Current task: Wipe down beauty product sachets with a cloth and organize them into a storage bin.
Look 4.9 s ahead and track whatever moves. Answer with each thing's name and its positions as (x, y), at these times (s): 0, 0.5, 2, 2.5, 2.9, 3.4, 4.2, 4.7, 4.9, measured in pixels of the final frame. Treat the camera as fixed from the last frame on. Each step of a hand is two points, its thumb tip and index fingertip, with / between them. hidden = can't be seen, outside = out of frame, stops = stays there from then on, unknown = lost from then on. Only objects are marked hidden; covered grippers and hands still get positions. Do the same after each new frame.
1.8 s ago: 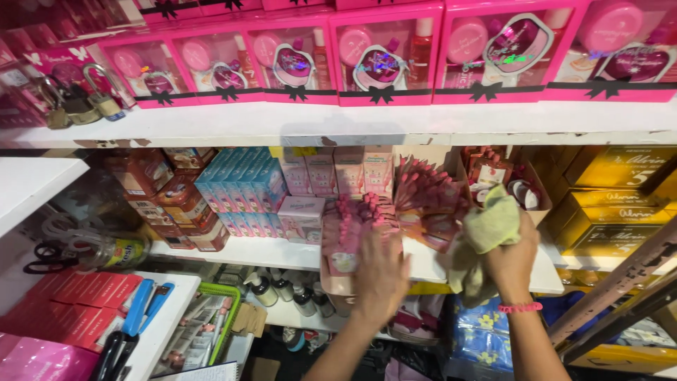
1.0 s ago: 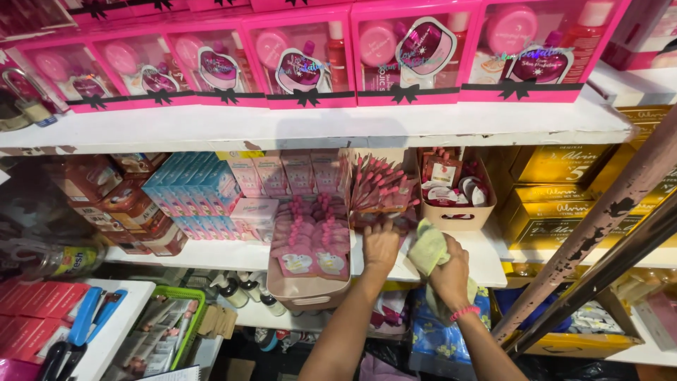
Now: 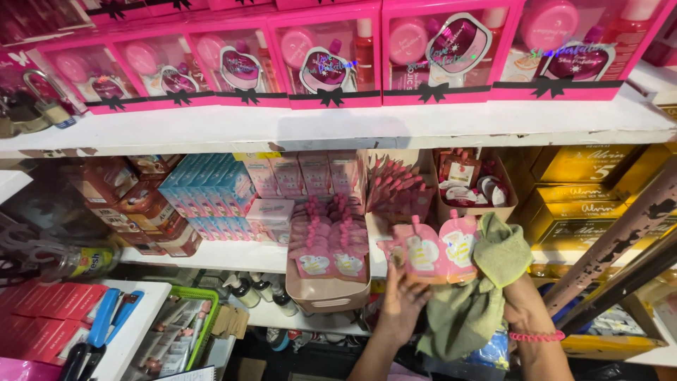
light green cloth: (481, 284) (453, 287) (398, 265) (351, 248) (343, 259) (340, 248) (490, 248) (464, 257) (466, 262)
pair of pink spouted sachets: (436, 252) (405, 281) (336, 263) (328, 257) (329, 247) (328, 242) (330, 264) stops
left hand: (389, 270)/(403, 268) (403, 269)/(424, 248) (310, 253)/(305, 237) (303, 249)/(298, 238) (306, 256)/(299, 234) (306, 259)/(297, 231) (418, 282)/(422, 257) (418, 268)/(393, 252) (415, 268)/(401, 261)
right hand: (487, 252)/(480, 241) (420, 289)/(436, 249) (376, 253)/(378, 225) (363, 255)/(361, 228) (349, 254)/(342, 230) (358, 253)/(353, 217) (493, 245)/(496, 224) (435, 268)/(446, 242) (444, 274)/(449, 249)

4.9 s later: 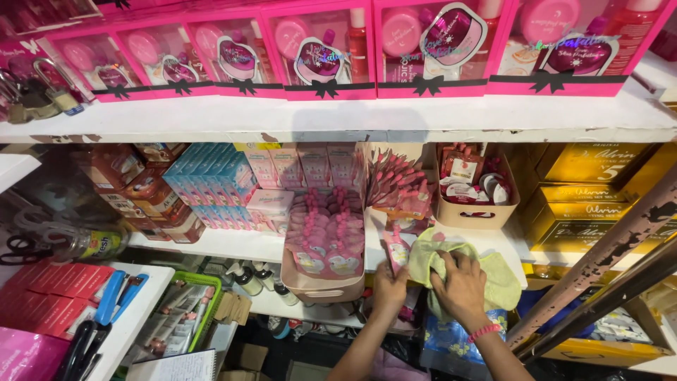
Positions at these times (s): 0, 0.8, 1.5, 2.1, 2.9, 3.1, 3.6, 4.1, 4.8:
light green cloth: (457, 265) (409, 268) (387, 280) (301, 281) (385, 277) (370, 297) (347, 263) (367, 259) (327, 235)
pair of pink spouted sachets: (396, 250) (373, 265) (340, 267) (342, 266) (343, 265) (319, 254) (335, 260) (335, 238) (320, 249)
left hand: (406, 269)/(393, 261) (390, 285)/(405, 272) (334, 278)/(353, 263) (251, 323)/(271, 290) (306, 279)/(304, 263) (304, 273)/(335, 258) (353, 284)/(339, 261) (307, 233)/(300, 215) (315, 246)/(316, 238)
right hand: (434, 276)/(440, 250) (406, 269)/(411, 231) (381, 299)/(384, 256) (279, 344)/(241, 295) (381, 257)/(391, 226) (359, 289)/(356, 272) (336, 292)/(336, 258) (354, 244)/(355, 219) (336, 255)/(331, 210)

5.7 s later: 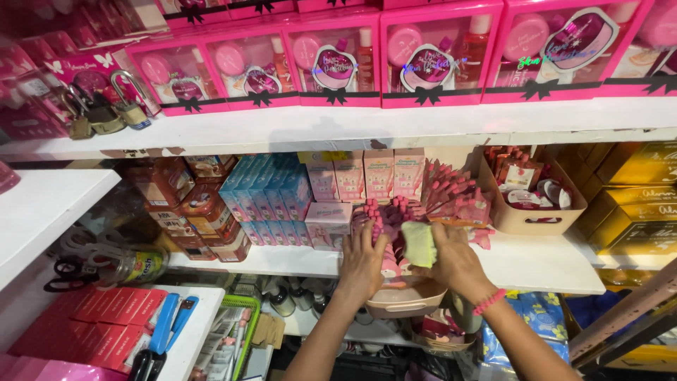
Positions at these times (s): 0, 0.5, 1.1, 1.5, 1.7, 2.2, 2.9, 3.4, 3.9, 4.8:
light green cloth: (420, 246) (524, 263) (535, 265) (539, 263) (531, 269) (535, 263) (482, 280) (525, 264) (521, 333) (464, 271)
pair of pink spouted sachets: (391, 262) (391, 260) (407, 269) stops
pair of pink spouted sachets: (471, 232) (471, 232) (473, 225) (471, 216) (493, 221) (506, 258) (472, 236) (467, 266) (432, 263) (445, 310)
left hand: (379, 272)/(385, 237) (448, 274)/(442, 241) (498, 251)/(498, 232) (495, 227)/(495, 214) (496, 236)/(492, 230) (478, 262)/(498, 251) (416, 260)/(444, 240) (451, 259)/(464, 246) (406, 248)/(435, 225) (435, 272)/(436, 246)
right hand: (419, 272)/(431, 222) (504, 252)/(538, 226) (529, 256)/(544, 235) (531, 254)/(547, 232) (521, 253)/(537, 236) (532, 244)/(518, 234) (464, 317)/(449, 265) (516, 239)/(514, 223) (505, 343)/(484, 285) (465, 284)/(446, 259)

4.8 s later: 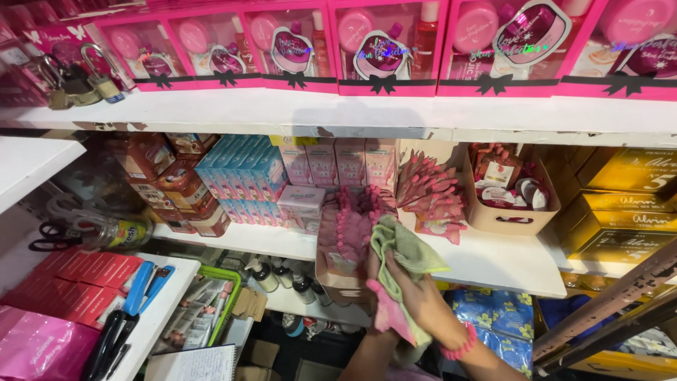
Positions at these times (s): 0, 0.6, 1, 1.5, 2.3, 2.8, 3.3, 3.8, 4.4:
light green cloth: (402, 270) (428, 270) (408, 246) (382, 245) (442, 243) (503, 239) (460, 257) (452, 261) (454, 260)
pair of pink spouted sachets: (389, 307) (377, 263) (362, 255) (358, 256) (374, 257) (359, 261) stops
left hand: (379, 269)/(385, 243) (354, 223)/(341, 223) (337, 254)/(333, 235) (334, 265)/(334, 236) (363, 266)/(355, 235) (465, 273)/(468, 258) (450, 258)/(446, 230) (433, 256)/(426, 224) (432, 240)/(418, 212)
right hand: (401, 283)/(387, 257) (411, 274)/(410, 256) (396, 261)/(397, 241) (392, 261)/(389, 234) (447, 232)/(444, 221) (501, 246)/(512, 227) (461, 254)/(467, 227) (440, 234)/(441, 215) (450, 240)/(449, 223)

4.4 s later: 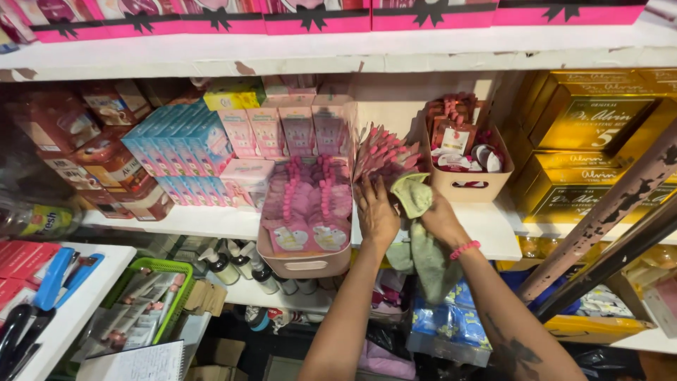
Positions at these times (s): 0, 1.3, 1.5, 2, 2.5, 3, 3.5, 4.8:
light green cloth: (419, 228) (422, 232) (422, 229) (426, 237) (427, 232) (425, 237) (441, 247) (430, 236)
bunch of pink spouted sachets: (387, 159) (402, 153) (404, 151) (400, 149) (412, 151) (414, 153) (425, 176) (400, 150)
left hand: (394, 207)/(377, 176) (392, 176)/(385, 163) (399, 177)/(389, 165) (388, 166)/(387, 169) (392, 179)/(389, 177) (395, 185)/(393, 185) (408, 210)/(396, 199) (411, 224)/(408, 208)
right hand: (413, 206)/(412, 187) (407, 192)/(413, 172) (408, 193)/(411, 176) (411, 187)/(413, 175) (410, 190)/(410, 177) (412, 188)/(411, 179) (426, 229)/(424, 205) (429, 198)/(437, 186)

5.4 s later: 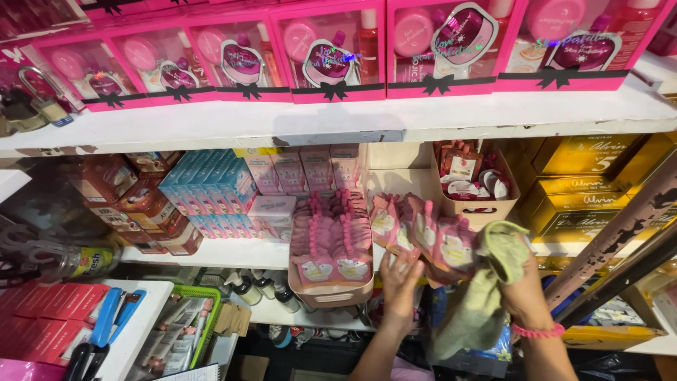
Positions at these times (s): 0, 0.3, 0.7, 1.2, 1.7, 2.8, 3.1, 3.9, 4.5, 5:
light green cloth: (484, 284) (484, 293) (488, 259) (449, 266) (408, 280) (401, 244) (384, 216) (351, 226) (439, 252) (464, 277)
bunch of pink spouted sachets: (396, 217) (396, 217) (396, 217) (396, 217) (396, 217) (396, 217) (396, 217) (396, 217) (396, 217) (415, 223)
pair of pink spouted sachets: (442, 246) (434, 260) (418, 260) (401, 260) (380, 234) (355, 262) (337, 254) (333, 258) (335, 252) (333, 268)
left hand: (418, 265)/(392, 247) (418, 272)/(431, 264) (414, 270)/(427, 256) (424, 281)/(438, 266) (378, 294)/(388, 252) (333, 262)/(334, 250) (305, 247)/(306, 234) (305, 266)/(301, 248) (357, 262)/(347, 245) (415, 269)/(405, 242)
right hand: (492, 250)/(493, 236) (496, 253)/(493, 241) (503, 271)/(501, 246) (436, 289)/(455, 245) (399, 298)/(390, 271) (392, 245)/(395, 224) (390, 237)/(389, 215) (358, 272)/(359, 224) (448, 227)/(452, 208) (465, 257)/(475, 237)

